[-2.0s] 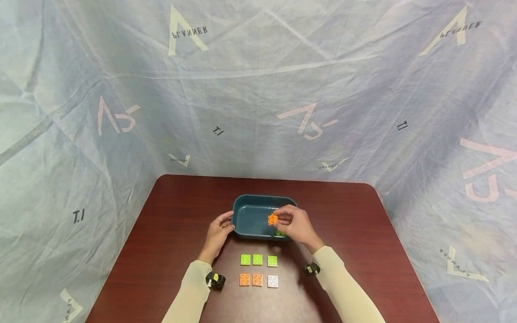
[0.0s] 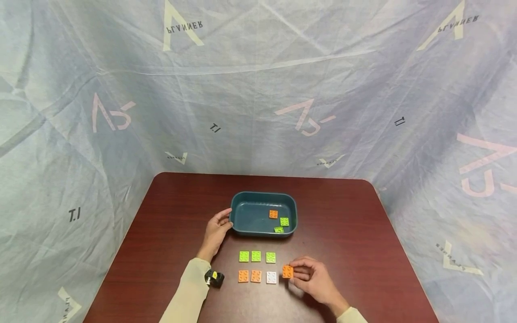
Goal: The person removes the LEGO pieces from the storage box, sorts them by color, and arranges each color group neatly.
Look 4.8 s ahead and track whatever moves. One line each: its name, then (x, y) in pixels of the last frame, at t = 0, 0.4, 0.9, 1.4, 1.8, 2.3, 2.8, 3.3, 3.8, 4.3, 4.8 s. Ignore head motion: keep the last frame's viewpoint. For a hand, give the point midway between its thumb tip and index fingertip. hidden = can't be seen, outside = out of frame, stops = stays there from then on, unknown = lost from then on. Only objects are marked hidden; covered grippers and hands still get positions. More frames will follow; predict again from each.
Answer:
right hand: (291, 275) (288, 285) (288, 284) (288, 284) (288, 283) (288, 283) (289, 273) (290, 253) (286, 229) (277, 215) (274, 211)

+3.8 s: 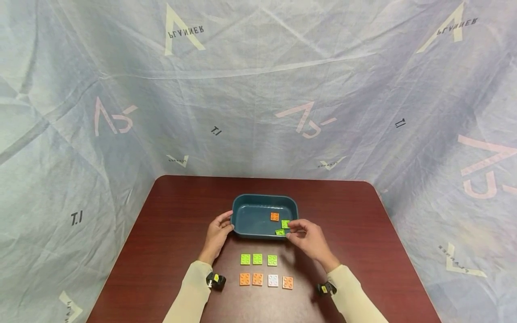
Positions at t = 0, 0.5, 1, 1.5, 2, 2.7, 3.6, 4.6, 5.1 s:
orange square LEGO piece: (275, 216) (275, 216) (275, 216) (275, 216) (272, 217) (271, 217) (270, 214) (275, 213) (284, 222)
right hand: (288, 231) (279, 217) (275, 213) (273, 214) (272, 215) (271, 217) (269, 215) (273, 214) (282, 223)

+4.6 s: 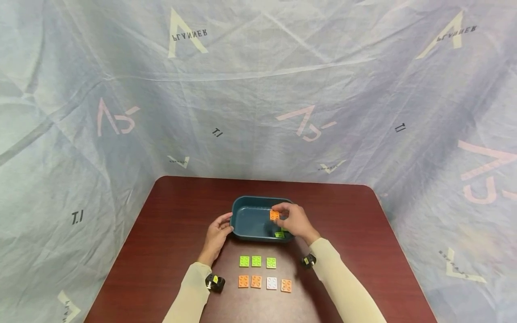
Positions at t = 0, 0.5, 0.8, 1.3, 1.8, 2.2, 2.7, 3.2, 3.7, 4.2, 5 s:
orange square LEGO piece: (275, 215) (283, 224) (293, 232) (298, 255) (301, 272) (300, 283) (301, 285) stops
right hand: (273, 216) (282, 225) (292, 235) (297, 258) (300, 276) (300, 285) (299, 289) (300, 290) (299, 288) (300, 274) (301, 246)

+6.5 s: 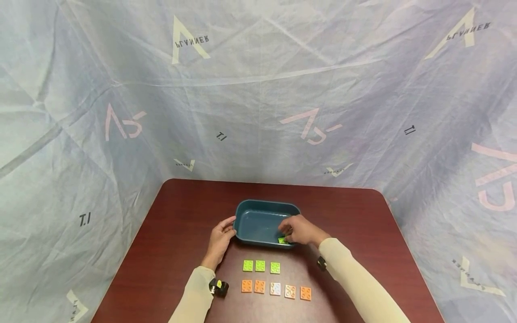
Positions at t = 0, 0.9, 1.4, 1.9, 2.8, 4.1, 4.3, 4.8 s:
lime green square LEGO piece: (283, 240) (281, 240) (279, 240) (277, 239) (272, 231) (284, 227) (286, 229) (294, 231)
right hand: (282, 236) (280, 240) (279, 240) (277, 238) (272, 232) (282, 229) (285, 229) (293, 232)

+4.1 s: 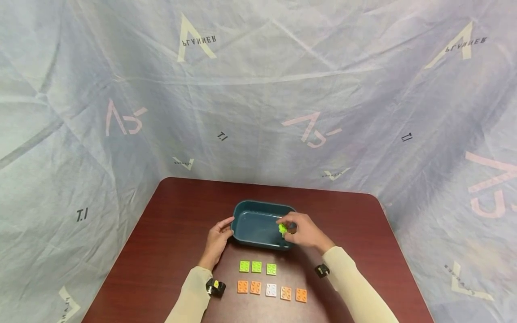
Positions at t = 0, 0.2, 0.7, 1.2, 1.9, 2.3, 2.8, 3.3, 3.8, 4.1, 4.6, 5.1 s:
lime green square LEGO piece: (283, 228) (285, 230) (293, 232) (298, 239) (296, 263) (290, 267) (288, 269) stops
right hand: (280, 230) (284, 230) (292, 233) (300, 242) (297, 266) (291, 271) (289, 273) (288, 274) (288, 275) (288, 275) (291, 264) (295, 236)

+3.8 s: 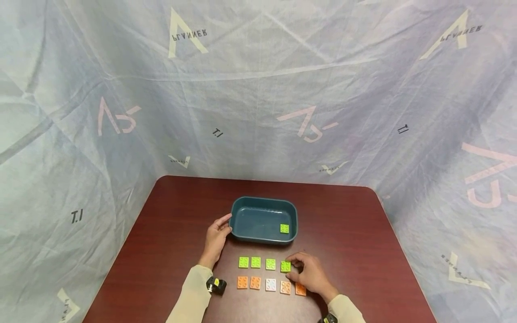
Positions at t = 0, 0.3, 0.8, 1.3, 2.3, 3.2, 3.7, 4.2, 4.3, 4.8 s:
right hand: (287, 270) (287, 271) (290, 260) (294, 232) (279, 226) (279, 229) (282, 228) (282, 228) (280, 228) (276, 227)

